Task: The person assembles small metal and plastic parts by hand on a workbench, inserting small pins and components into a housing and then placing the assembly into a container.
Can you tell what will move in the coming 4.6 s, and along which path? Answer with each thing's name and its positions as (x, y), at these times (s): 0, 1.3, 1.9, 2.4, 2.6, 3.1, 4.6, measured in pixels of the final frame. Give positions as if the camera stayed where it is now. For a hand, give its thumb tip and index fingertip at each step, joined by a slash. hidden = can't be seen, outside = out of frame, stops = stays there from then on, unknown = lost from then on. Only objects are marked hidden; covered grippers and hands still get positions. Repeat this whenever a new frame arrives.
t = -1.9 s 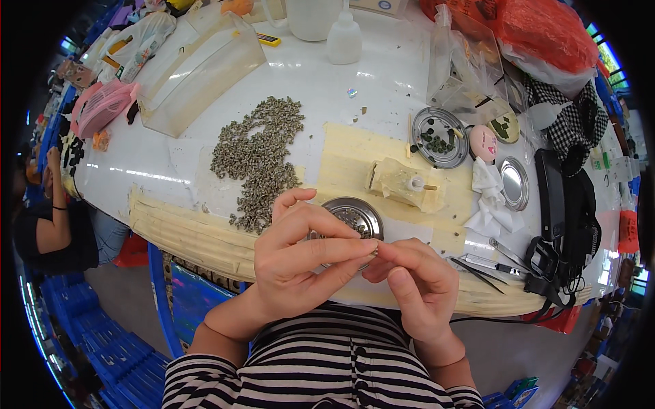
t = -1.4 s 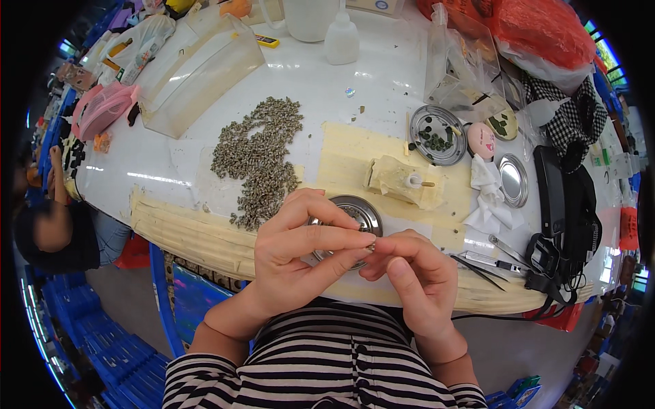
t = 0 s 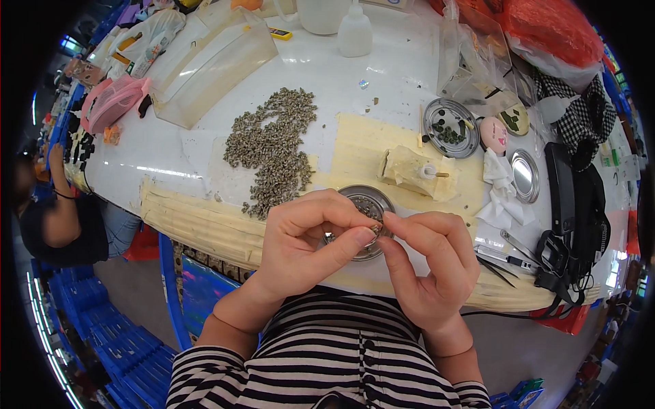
small metal part: (377, 228) (372, 229) (374, 228) (374, 225) (382, 225) (364, 211) hidden
left hand: (364, 238)/(372, 225) (357, 235)/(366, 224) (358, 237)/(366, 227) (363, 236)/(367, 221) (370, 232)/(373, 217) (352, 221)/(360, 207) (274, 180)/(272, 164)
right hand: (383, 240)/(387, 216) (378, 243)/(385, 230) (379, 237)/(388, 220) (385, 235)/(396, 221) (394, 236)/(404, 221) outside outside

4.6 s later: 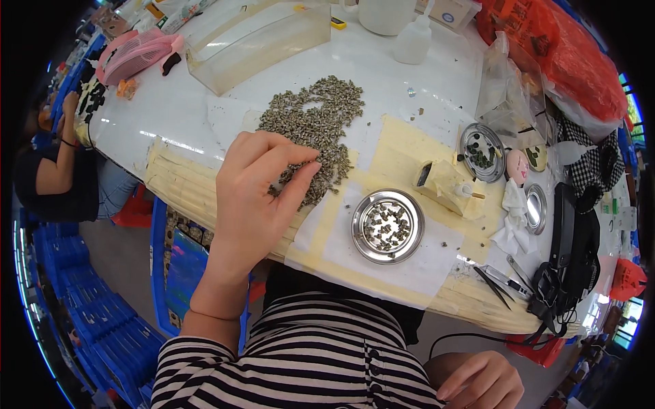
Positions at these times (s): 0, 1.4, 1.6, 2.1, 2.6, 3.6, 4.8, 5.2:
small metal part: (318, 158) (354, 159) (401, 206) (433, 225) (434, 237) (433, 245) (421, 217) (425, 234)
left hand: (308, 167)/(311, 151) (342, 158)/(344, 154) (385, 201)/(388, 193) (420, 225)/(432, 212) (420, 240)/(436, 226) (418, 249)/(434, 233) (407, 223)/(414, 208) (411, 238)/(418, 226)
right hand: outside (401, 378)/(411, 359) (414, 289)/(431, 281) (433, 231)/(450, 225) (436, 235)/(444, 232) (442, 239)/(422, 240) (417, 236)/(431, 211) (421, 239)/(437, 225)

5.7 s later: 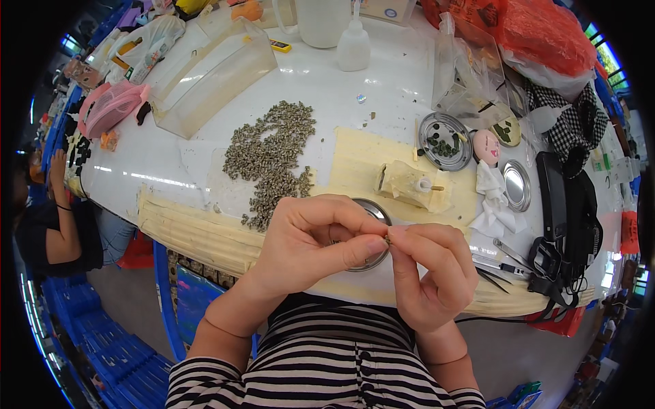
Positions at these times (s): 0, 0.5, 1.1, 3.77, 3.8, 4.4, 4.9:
small metal part: (387, 239) (388, 228) (381, 226) (387, 231) stops
short wooden stick: (437, 188) (437, 188) (437, 188) (435, 229) (435, 229) (440, 228) (445, 185)
left hand: (373, 248)/(381, 233) (371, 235)/(378, 219) (369, 232)/(375, 218) (370, 239)/(377, 224) stops
right hand: (389, 242)/(394, 227) (394, 239)/(400, 222) (444, 196)/(454, 181) (438, 225)/(436, 218) (438, 226)/(436, 218) (445, 225)/(443, 215) (450, 186)/(463, 183)

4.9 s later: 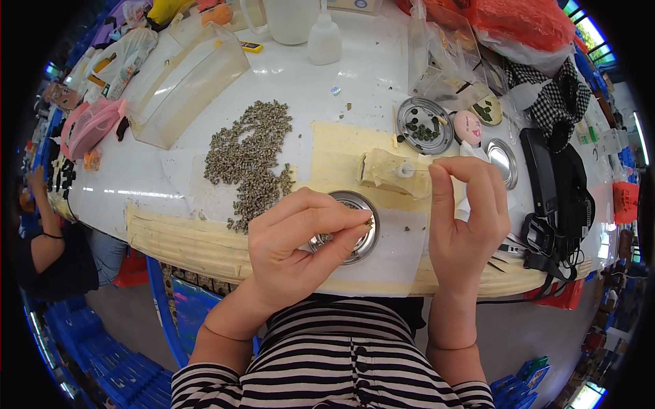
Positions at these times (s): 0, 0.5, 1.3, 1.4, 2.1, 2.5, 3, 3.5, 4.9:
small metal part: (369, 221) (373, 228) (371, 225) (372, 224) (375, 226) (369, 220) (377, 227) (379, 230) (388, 238)
left hand: (353, 229)/(359, 215) (356, 236)/(362, 222) (356, 233)/(361, 219) (357, 232)/(362, 218) (359, 234)/(366, 219) (356, 228)/(364, 211) (361, 234)/(371, 220) (363, 237)/(375, 220) (372, 244)/(384, 228)
right hand: (433, 169)/(446, 165) (379, 224)/(372, 228) (375, 233)/(367, 224) (380, 232)/(372, 224) (378, 239)/(370, 223) (372, 245)/(371, 218) (376, 240)/(382, 224) (371, 237)/(376, 228) (381, 243)/(380, 237)

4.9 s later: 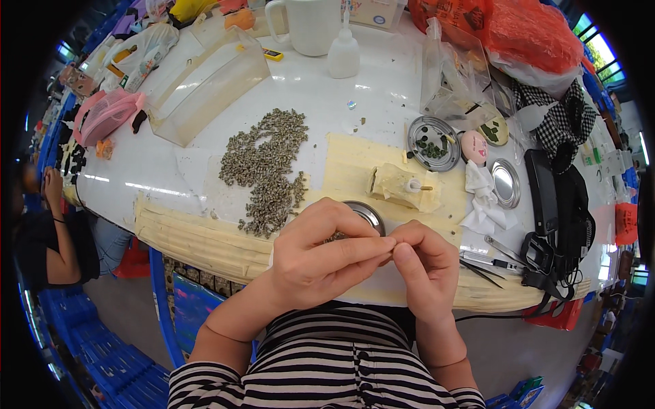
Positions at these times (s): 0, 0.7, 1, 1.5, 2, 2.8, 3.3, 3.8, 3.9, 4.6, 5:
small metal part: (393, 248) (393, 244) (386, 236) (395, 249) (389, 247) (393, 252) (395, 252) (388, 242) (391, 249) (393, 249) (388, 243)
right hand: (386, 253)/(386, 247) (383, 251)/(388, 239) (384, 251)/(393, 236) (388, 251)/(386, 245) (387, 253)/(394, 241) (394, 251)/(384, 249) (396, 249)/(390, 247) (384, 254)/(386, 235) (384, 255)/(386, 241) (384, 254)/(386, 239) (388, 258)/(395, 243)

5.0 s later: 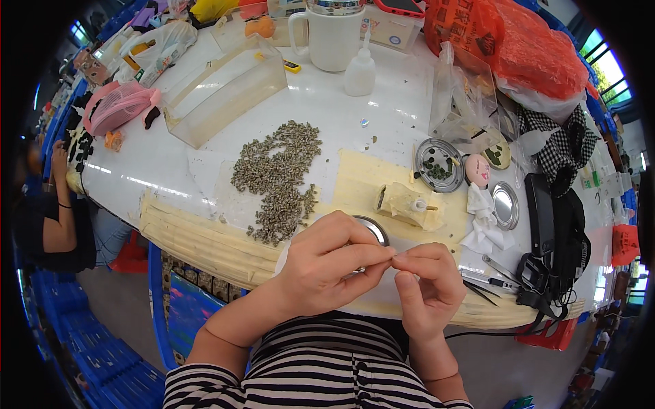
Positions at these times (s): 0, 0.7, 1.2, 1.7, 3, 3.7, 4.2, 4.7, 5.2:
left hand: (379, 259)/(393, 250) (383, 262)/(394, 252) (387, 270)/(398, 258) (383, 262)/(393, 252) (384, 268)/(394, 260) (379, 259)/(388, 248) (385, 271)/(398, 260) (381, 266)/(391, 254) (369, 262)/(381, 254)
right hand: (392, 272)/(399, 258) (391, 267)/(402, 259) (402, 264)/(398, 258) (393, 265)/(403, 254) (399, 261)/(398, 252) (388, 268)/(395, 251) (396, 266)/(393, 260) (404, 258)/(387, 262) (385, 264)/(387, 257)

